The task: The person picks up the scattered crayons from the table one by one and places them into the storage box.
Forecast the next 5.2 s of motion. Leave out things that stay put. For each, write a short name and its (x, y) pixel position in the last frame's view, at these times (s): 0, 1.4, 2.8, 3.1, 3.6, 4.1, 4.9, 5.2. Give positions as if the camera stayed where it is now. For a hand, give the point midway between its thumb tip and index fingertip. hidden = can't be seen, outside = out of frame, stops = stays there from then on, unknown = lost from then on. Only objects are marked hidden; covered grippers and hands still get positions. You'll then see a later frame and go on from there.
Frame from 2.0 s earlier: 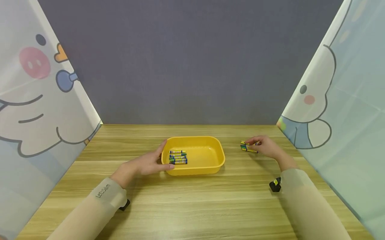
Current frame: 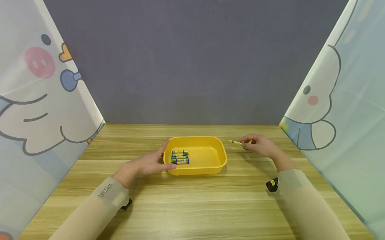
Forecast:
orange-tipped crayon: (236, 142) (179, 145) (180, 151) stops
right hand: (242, 145) (182, 147) (185, 154) (187, 148) (225, 138) (255, 150) stops

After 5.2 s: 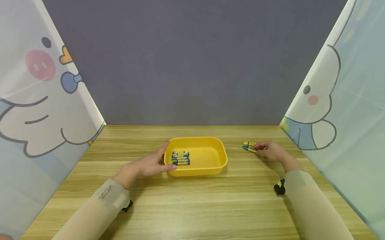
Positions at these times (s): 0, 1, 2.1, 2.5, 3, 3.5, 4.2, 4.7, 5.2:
green-tipped crayon: (251, 149) (208, 138) (197, 149) stops
right hand: (256, 152) (213, 140) (199, 150) (199, 154) (199, 154) (199, 152) (238, 139) (257, 150) (257, 152)

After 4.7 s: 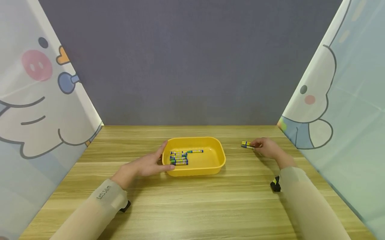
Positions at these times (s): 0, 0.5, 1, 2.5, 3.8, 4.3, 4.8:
dark blue-tipped crayon: (249, 147) (249, 148) (230, 139) (196, 153) stops
right hand: (255, 150) (255, 152) (235, 142) (198, 154) (206, 141) (247, 143) (255, 148)

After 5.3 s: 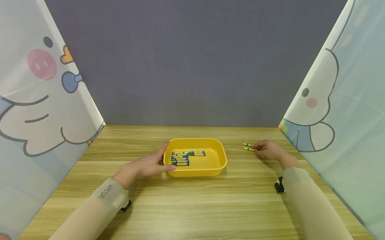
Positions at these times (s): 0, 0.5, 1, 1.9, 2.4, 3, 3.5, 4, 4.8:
yellow-tipped crayon: (251, 149) (250, 150) (230, 144) (196, 147) (196, 154) stops
right hand: (256, 153) (255, 153) (235, 146) (200, 150) (200, 156) (199, 159) (199, 158) (205, 145) (251, 143)

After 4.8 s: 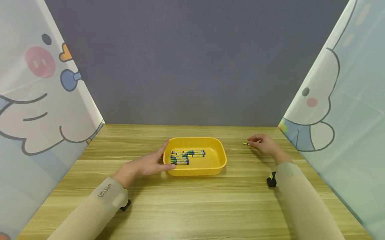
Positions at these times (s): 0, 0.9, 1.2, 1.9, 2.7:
lime-tipped crayon: (250, 145) (241, 145) (223, 140) (197, 148) (196, 157)
right hand: (251, 143) (245, 147) (229, 143) (200, 151) (199, 159)

